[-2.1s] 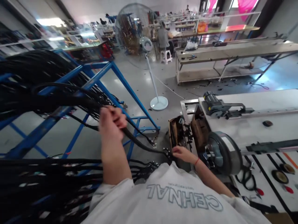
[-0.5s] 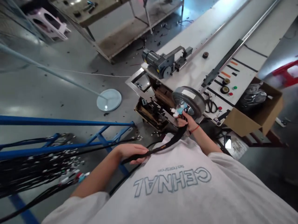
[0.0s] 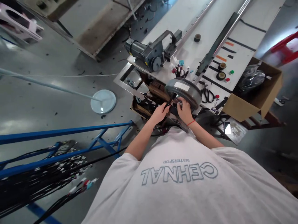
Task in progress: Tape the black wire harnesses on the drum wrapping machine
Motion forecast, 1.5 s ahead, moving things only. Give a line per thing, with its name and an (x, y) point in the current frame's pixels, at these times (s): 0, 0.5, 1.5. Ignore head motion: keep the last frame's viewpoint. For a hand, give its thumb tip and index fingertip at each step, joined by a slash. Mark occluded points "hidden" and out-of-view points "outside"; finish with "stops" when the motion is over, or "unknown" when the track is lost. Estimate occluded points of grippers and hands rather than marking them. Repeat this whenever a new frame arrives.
right hand: (177, 102)/(176, 100) (176, 107)/(175, 105) (175, 109)/(174, 108)

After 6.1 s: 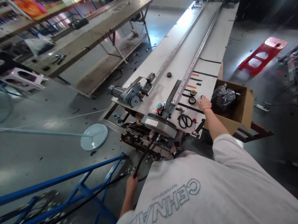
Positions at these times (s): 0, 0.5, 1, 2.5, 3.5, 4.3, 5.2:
black wire harness: (145, 151) (140, 161) hidden (152, 141) (154, 141) (154, 142) (153, 144)
left hand: (138, 170)/(138, 174) (123, 206)/(120, 218) unknown
right hand: (198, 100)/(202, 96) (199, 100)/(203, 96) (195, 117)/(208, 117) (196, 116)/(208, 115) stops

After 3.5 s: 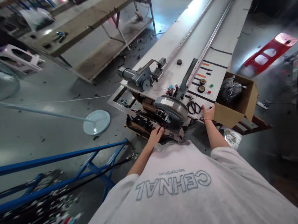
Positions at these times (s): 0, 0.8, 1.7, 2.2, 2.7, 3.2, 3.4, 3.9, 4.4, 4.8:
black wire harness: (162, 124) (162, 126) (161, 128) (161, 128) (161, 128) (159, 132) (156, 136) (160, 130) stops
left hand: (163, 128)/(162, 133) (163, 128)/(163, 132) (161, 135)/(160, 139) (162, 134)/(162, 137) (164, 128)/(164, 131) (158, 144)/(157, 146) (155, 143)/(154, 148) (162, 133)/(161, 137) (161, 138)/(160, 140) (162, 132)/(161, 136)

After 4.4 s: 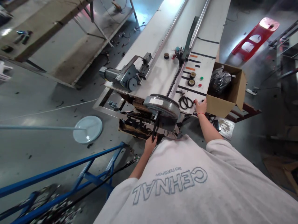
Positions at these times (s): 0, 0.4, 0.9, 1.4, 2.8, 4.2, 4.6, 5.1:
black wire harness: (155, 129) (155, 128) (155, 124) (158, 121) (156, 115) (156, 132) (156, 126) (152, 120)
left hand: (156, 137)/(156, 139) (156, 132)/(156, 136) (153, 122)/(158, 124) (158, 114)/(158, 122) (154, 116)/(157, 112) (159, 147)/(154, 151) (158, 133)/(159, 136) (150, 120)/(152, 123)
right hand: (195, 100)/(205, 99) (195, 100)/(205, 99) (171, 87)/(171, 90) (164, 94)/(164, 103) unknown

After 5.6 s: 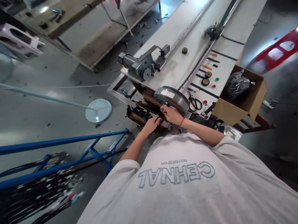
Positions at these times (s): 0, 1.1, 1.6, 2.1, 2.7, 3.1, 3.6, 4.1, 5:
black wire harness: (162, 115) (162, 118) (159, 125) (161, 120) (158, 123) (156, 129) (156, 126) (162, 117) (161, 122)
left hand: (160, 118)/(161, 120) (162, 122)/(163, 123) (157, 132)/(157, 134) (162, 124)/(160, 128) (158, 129)/(158, 131) (152, 137)/(151, 142) (155, 130)/(152, 136) (163, 120)/(162, 123) (167, 131)/(163, 134)
right hand: (165, 114)/(159, 110) (206, 100)/(218, 101) (206, 100)/(215, 103) stops

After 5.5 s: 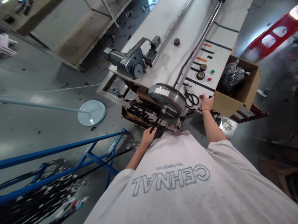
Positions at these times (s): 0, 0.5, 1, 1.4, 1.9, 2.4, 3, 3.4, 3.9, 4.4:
black wire harness: (156, 123) (159, 116) (158, 123) (155, 126) (157, 121) (157, 116) (155, 119) (155, 119) (161, 115) (158, 118)
left hand: (156, 128)/(154, 133) (161, 117)/(161, 121) (159, 132)/(158, 135) (155, 134)/(153, 139) (159, 124)/(158, 128) (159, 118)/(159, 121) (153, 126)/(154, 127) (154, 123)/(156, 126) (159, 116)/(161, 120) (159, 122)/(161, 126)

